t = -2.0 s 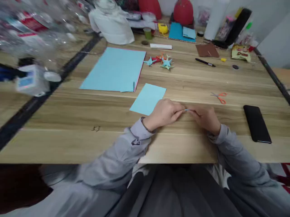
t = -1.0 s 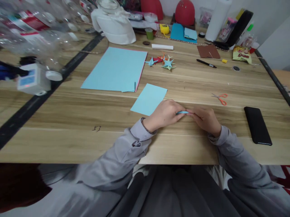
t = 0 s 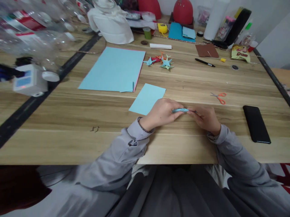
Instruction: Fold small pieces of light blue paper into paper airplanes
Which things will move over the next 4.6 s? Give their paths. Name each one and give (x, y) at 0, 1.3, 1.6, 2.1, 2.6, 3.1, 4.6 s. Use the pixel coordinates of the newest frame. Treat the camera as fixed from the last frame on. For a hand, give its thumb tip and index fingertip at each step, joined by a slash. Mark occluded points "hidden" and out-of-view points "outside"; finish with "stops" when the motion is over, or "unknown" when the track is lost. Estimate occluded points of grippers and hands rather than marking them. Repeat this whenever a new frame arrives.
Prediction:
left hand: (185, 112)/(184, 111) (187, 113)/(186, 116) (189, 113)/(187, 117) (189, 115)/(188, 110) (189, 111)/(187, 113) (185, 106)/(184, 107) (184, 107)/(185, 110)

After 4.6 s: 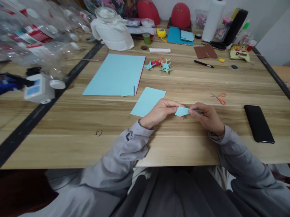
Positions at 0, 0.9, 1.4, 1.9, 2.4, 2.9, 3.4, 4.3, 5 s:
left hand: (184, 108)/(185, 112) (189, 112)/(187, 114) (185, 108)/(185, 116) (190, 116)/(189, 111) (192, 113)/(188, 115) (192, 114)/(188, 114) (192, 113)/(188, 114) (187, 108)/(189, 110) (187, 113)/(187, 116)

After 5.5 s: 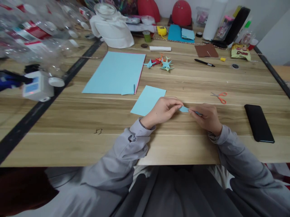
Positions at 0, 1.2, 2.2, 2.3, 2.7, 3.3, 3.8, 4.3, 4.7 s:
left hand: (182, 106)/(184, 109) (185, 112)/(188, 114) (176, 103)/(178, 105) (177, 100)/(179, 101) (188, 112)/(190, 107) (190, 112)/(189, 106) (190, 114)/(188, 112) (187, 112)/(187, 113) (186, 113)/(185, 115)
right hand: (190, 110)/(188, 114) (185, 114)/(188, 114) (189, 108)/(194, 113) (189, 107)/(195, 113) (188, 109)/(190, 114) (188, 110)/(189, 113) (186, 112)/(187, 114) (188, 112)/(185, 113) (187, 113)/(187, 117)

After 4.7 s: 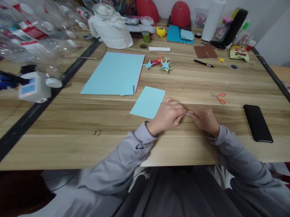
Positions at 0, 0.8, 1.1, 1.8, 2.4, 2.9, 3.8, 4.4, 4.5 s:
small folded light blue paper: (187, 113) (184, 106) (185, 109) (184, 109) (189, 106) stops
left hand: (185, 113)/(184, 116) (184, 108)/(184, 105) (187, 111)/(187, 107) (188, 105)/(178, 103) (191, 112)/(190, 110) (190, 113)/(191, 108) (189, 113)/(191, 110) stops
right hand: (187, 113)/(187, 117) (190, 108)/(190, 111) (186, 112)/(185, 104) (189, 110)/(181, 105) (191, 109)/(191, 106) (190, 110)/(190, 107) stops

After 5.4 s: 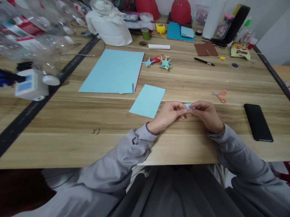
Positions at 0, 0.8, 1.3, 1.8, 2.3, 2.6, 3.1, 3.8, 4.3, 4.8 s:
left hand: (191, 111)/(187, 112) (190, 110)/(186, 112) (191, 110)/(188, 112) (190, 110)/(187, 112) (187, 108)/(186, 112) (187, 108)/(187, 112) (186, 104)/(184, 108) (190, 109)/(186, 114) stops

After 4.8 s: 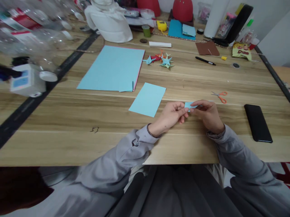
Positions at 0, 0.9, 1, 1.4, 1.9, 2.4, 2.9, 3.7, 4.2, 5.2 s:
small folded light blue paper: (189, 106) (188, 106) (188, 106) (189, 106) (190, 106) (191, 105) (189, 107) (185, 96) (188, 103) (186, 104)
left hand: (192, 108)/(186, 114) (189, 110)/(186, 114) (188, 110)/(187, 114) (187, 107)/(185, 114) (188, 109)/(186, 114) (191, 114)/(187, 114) (185, 111)/(186, 112) (189, 104)/(184, 106) (190, 111)/(188, 97) (189, 107)/(188, 104)
right hand: (188, 110)/(190, 106) (188, 111)/(189, 107) (189, 110)/(190, 107) (191, 108)/(191, 105) (190, 109)/(191, 104) (188, 110)/(189, 105) (192, 104)/(185, 107) (189, 105)/(189, 105) (193, 104)/(193, 103) (188, 110)/(188, 110)

